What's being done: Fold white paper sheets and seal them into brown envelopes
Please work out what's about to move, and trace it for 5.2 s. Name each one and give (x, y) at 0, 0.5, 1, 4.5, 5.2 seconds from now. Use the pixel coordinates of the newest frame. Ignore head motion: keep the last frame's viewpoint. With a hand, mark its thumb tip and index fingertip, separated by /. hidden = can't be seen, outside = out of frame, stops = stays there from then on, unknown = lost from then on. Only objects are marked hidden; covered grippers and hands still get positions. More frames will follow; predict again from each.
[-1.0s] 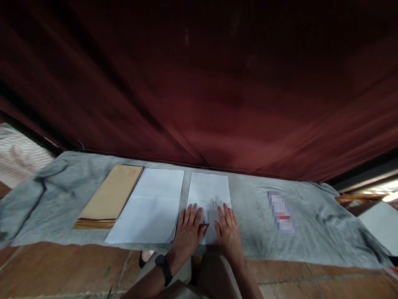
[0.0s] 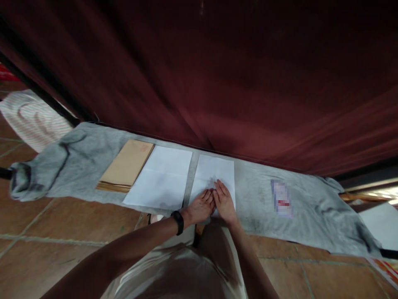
left hand: (213, 208)/(216, 200) (212, 208)/(218, 200) (213, 208)/(218, 200) (200, 194)/(202, 178) (210, 218)/(215, 205)
right hand: (216, 193)/(213, 184) (214, 178)/(212, 171) (215, 176)/(213, 168) (216, 191)/(219, 181) (215, 200)/(217, 189)

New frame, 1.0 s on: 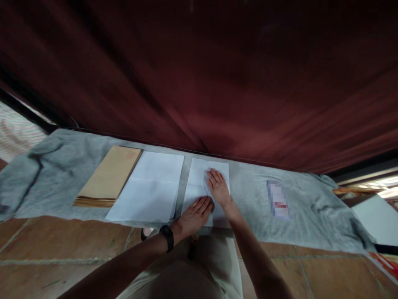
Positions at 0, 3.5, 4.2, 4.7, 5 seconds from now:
left hand: (207, 215)/(213, 206) (192, 203)/(193, 187) (205, 226)/(209, 212) (202, 220)/(209, 211) (204, 215)/(210, 205)
right hand: (209, 181)/(207, 172) (210, 197)/(213, 186) (209, 207)/(211, 195) (212, 215)/(216, 200) (210, 215)/(213, 200)

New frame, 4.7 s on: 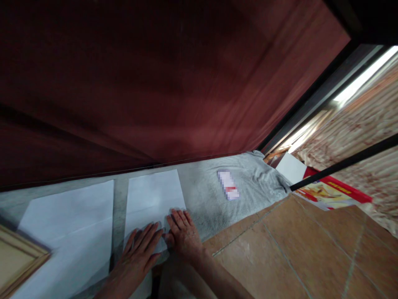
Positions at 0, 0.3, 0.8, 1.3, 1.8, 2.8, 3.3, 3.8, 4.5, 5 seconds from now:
left hand: (156, 250)/(163, 233) (156, 242)/(163, 226) (167, 197)/(163, 186) (132, 197)/(129, 188) (128, 201)/(125, 190) (157, 223)/(156, 208) (162, 192)/(158, 182) (160, 248)/(163, 227) (150, 247)/(164, 228) (136, 262)/(154, 241)
right hand: (166, 236)/(167, 218) (164, 238)/(164, 220) (166, 237)/(162, 224) (167, 237)/(162, 225) (168, 236)/(163, 224) (165, 211)/(163, 199) (170, 210)/(168, 197) (171, 211)/(170, 198) (175, 239)/(172, 222) (187, 234)/(175, 230)

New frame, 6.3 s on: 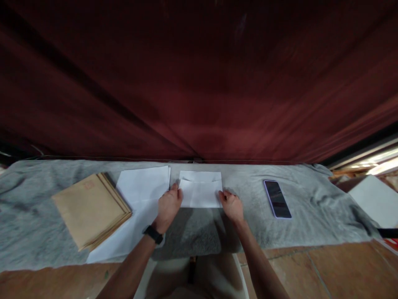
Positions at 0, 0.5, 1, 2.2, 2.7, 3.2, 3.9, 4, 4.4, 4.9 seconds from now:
left hand: (178, 190)/(176, 190) (180, 182)/(176, 181) (181, 181)/(177, 179) (195, 195)/(199, 183) (186, 188)/(183, 177) (184, 184)/(184, 179) (183, 197)/(183, 192) unknown
right hand: (220, 193)/(222, 200) (220, 187)/(222, 192) (220, 184)/(224, 189) (197, 190)/(196, 180) (206, 191)/(208, 179) (207, 189)/(209, 179) (214, 200)/(215, 189) (212, 198)/(212, 188) (199, 195)/(198, 184) (200, 195)/(199, 184)

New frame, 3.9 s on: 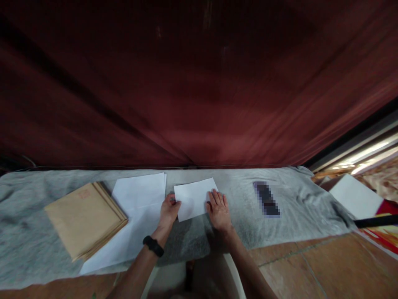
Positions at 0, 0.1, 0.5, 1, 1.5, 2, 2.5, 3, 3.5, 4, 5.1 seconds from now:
right hand: (209, 203)/(209, 193) (207, 202)/(207, 192) (194, 199)/(193, 189) (195, 199)/(194, 189) (199, 199)/(202, 187) (190, 195)/(190, 187) (198, 197)/(199, 187) (206, 198)/(209, 187) (215, 197)/(215, 192) (214, 197)/(213, 199) (202, 222)/(198, 220)

